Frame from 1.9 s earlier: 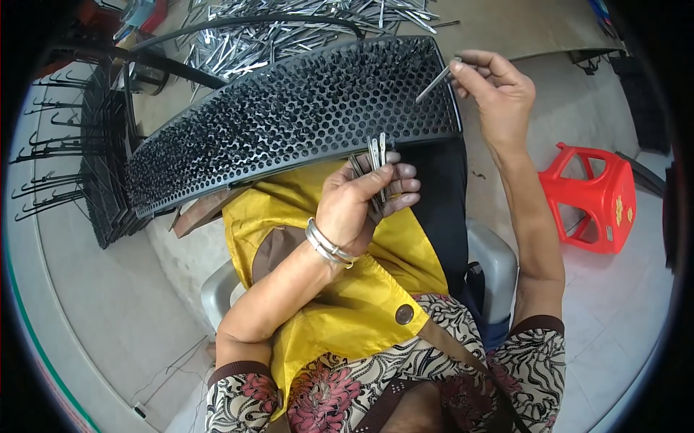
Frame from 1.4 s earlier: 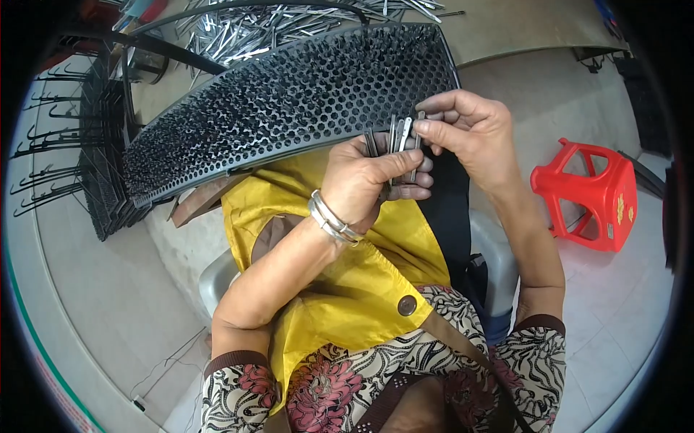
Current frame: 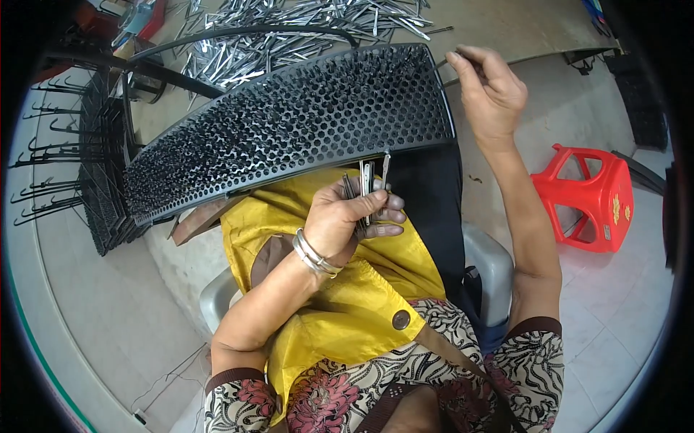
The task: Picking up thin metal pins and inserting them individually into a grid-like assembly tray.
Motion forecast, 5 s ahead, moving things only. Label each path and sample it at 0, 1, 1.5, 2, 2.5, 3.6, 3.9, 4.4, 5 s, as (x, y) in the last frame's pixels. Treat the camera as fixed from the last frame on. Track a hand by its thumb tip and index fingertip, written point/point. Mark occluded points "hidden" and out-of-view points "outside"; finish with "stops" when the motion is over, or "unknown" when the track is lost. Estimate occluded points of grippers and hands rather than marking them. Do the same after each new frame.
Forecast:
small bunch of metal pins: (367, 189) (381, 176) (372, 187) (377, 194) (362, 184) (370, 189) (368, 188) (361, 186) (363, 192)
thin metal pin: hidden hidden hidden (388, 172) (433, 91) hidden hidden hidden hidden
thin metal pin: hidden hidden hidden hidden hidden hidden (383, 165) (413, 77) hidden
left hand: (380, 192)/(384, 192) (393, 165)/(403, 163) (381, 181)/(385, 180) (383, 185)/(391, 181) (370, 181)/(377, 173) (383, 185)/(388, 174) (389, 184)/(396, 174) (374, 178)/(383, 172) (373, 182)/(386, 176)
right hand: (454, 58)/(460, 51) (457, 61)/(461, 54) (443, 68)/(442, 64) (404, 156)/(402, 147) (452, 79)/(456, 71) (416, 81)/(410, 73) (392, 157)/(387, 144) (427, 63)/(435, 57) (371, 151)/(368, 141)

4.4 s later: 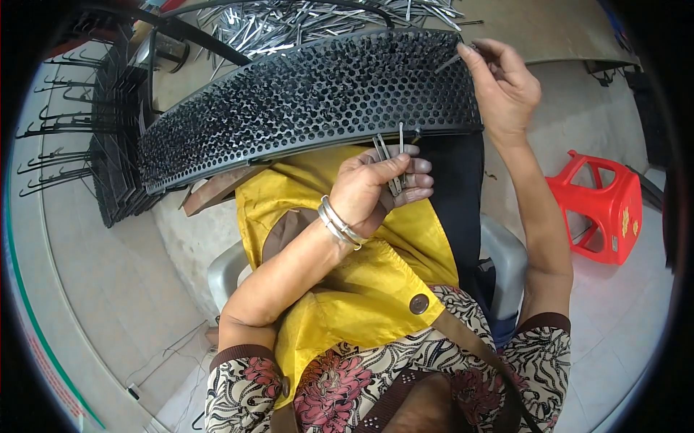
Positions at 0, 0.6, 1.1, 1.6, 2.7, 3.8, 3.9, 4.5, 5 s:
small bunch of metal pins: (390, 162) (392, 168) (369, 159) hidden (374, 168) hidden hidden hidden hidden
thin metal pin: hidden hidden hidden hidden hidden (408, 116) (413, 100) hidden hidden
left hand: (405, 156)/(413, 152) (405, 158)/(417, 155) (378, 154)/(394, 145) unknown
right hand: (464, 50)/(473, 45) (404, 127)/(403, 117) (407, 50)/(410, 43) (396, 58)/(399, 54) (386, 60)/(384, 55) (416, 118)/(418, 102) (430, 95)/(435, 80) (418, 78)/(415, 70) (459, 129)/(461, 107)

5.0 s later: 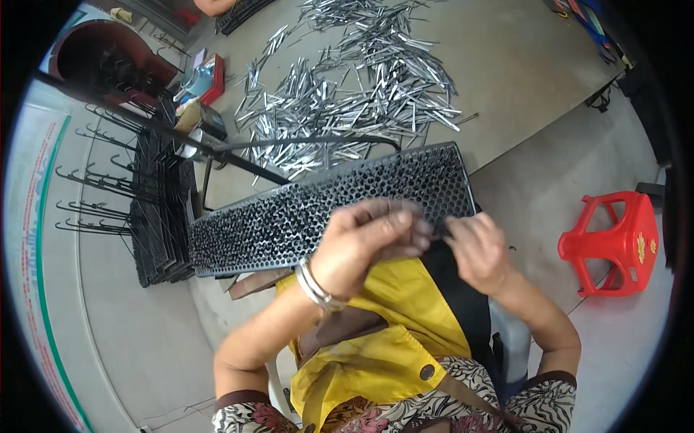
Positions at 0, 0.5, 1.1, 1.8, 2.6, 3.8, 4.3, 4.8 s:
large bunch of metal pins: hidden hidden (371, 51) (340, 36) (352, 35) (335, 64) (380, 48) (366, 47)
left hand: (401, 211)/(415, 208) (348, 275)/(359, 263) (283, 288)/(302, 282) (359, 78)/(353, 92) (339, 38)/(355, 52) (354, 62)/(348, 77) (385, 56)/(384, 59) (364, 34)/(369, 38)
right hand: (456, 235)/(455, 218) (451, 89)/(466, 71) (365, 77)/(380, 58) (343, 55)/(346, 46) (341, 54)/(351, 57) (356, 38)/(344, 66) (390, 24)/(394, 23) (427, 14)/(420, 27)

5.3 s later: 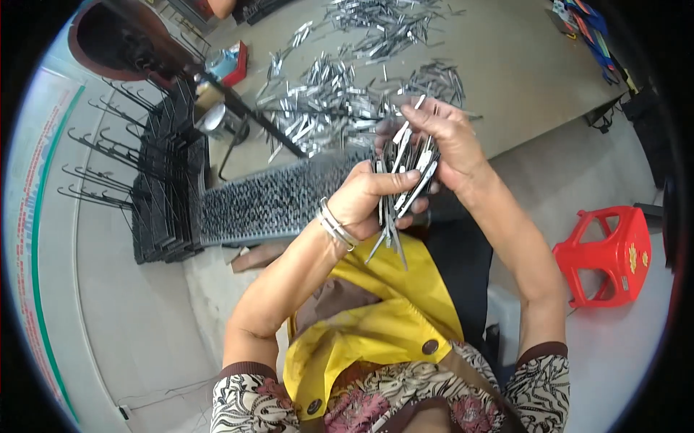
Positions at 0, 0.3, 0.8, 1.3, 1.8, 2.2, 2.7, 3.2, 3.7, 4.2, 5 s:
large bunch of metal pins: (399, 173) (383, 254) (353, 278) (360, 278) (377, 276) (367, 269) (381, 249) (404, 246) (408, 241) stops
thin metal pin: hidden hidden hidden hidden hidden hidden (459, 225) (480, 156) hidden hidden hidden
left hand: (417, 167)/(422, 165) (404, 266)/(396, 257) (373, 279)/(372, 272) (380, 284)/(378, 278) (394, 293)/(392, 286) (386, 288)/(383, 280) (400, 261)/(394, 265) (419, 264)/(411, 271) (423, 260)/(415, 264) (425, 254)/(423, 254) (427, 256)/(431, 249)
right hand: (407, 107)/(396, 107) (395, 179)/(385, 190) (393, 249)/(387, 255) (375, 266)/(371, 278) (411, 285)/(407, 281) (412, 303)/(410, 301) (462, 218)/(462, 206) (494, 148)/(496, 143) (473, 147)/(473, 142) (435, 234)/(434, 225) (440, 237)/(441, 231)

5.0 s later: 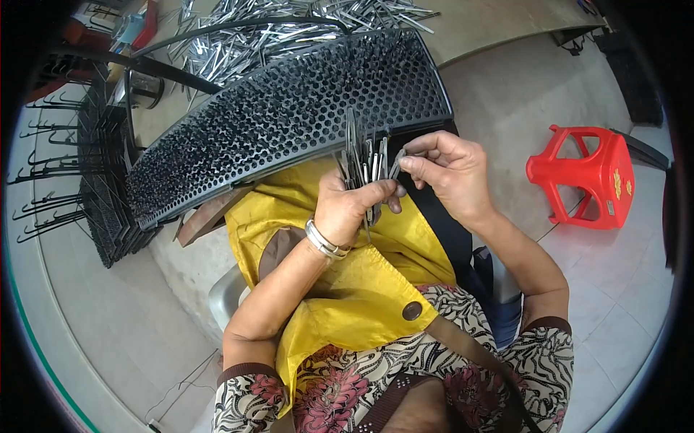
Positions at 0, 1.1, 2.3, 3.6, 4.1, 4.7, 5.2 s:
left hand: (392, 186)/(396, 177) (387, 196)/(382, 188) (391, 189)/(385, 188) (390, 185)/(384, 187) (385, 191)/(380, 190) (384, 192)/(380, 189) (388, 195)/(382, 194)
right hand: (406, 159)/(407, 153) (425, 47)/(425, 39) (405, 70)/(402, 60) (465, 45)/(464, 42) (452, 43)/(453, 40) (430, 50)/(433, 45) (422, 49)/(427, 45)

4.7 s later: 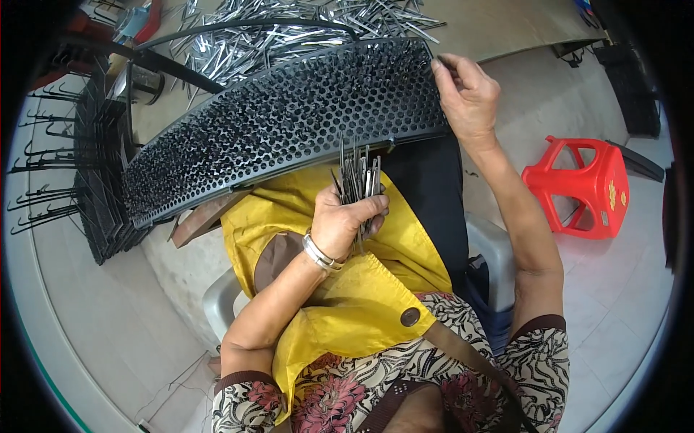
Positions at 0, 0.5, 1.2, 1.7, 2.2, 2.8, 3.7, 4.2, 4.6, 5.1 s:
thin metal pin: hidden hidden (399, 177) (453, 67) hidden hidden hidden hidden hidden hidden
right hand: (436, 61)/(439, 56) (428, 60)/(433, 56) (405, 159)/(404, 159) (469, 55)/(469, 50) (436, 75)/(436, 66) (412, 155)/(413, 153) (459, 86)/(463, 83) (425, 66)/(424, 63) (388, 148)/(387, 143) (396, 62)/(398, 56)

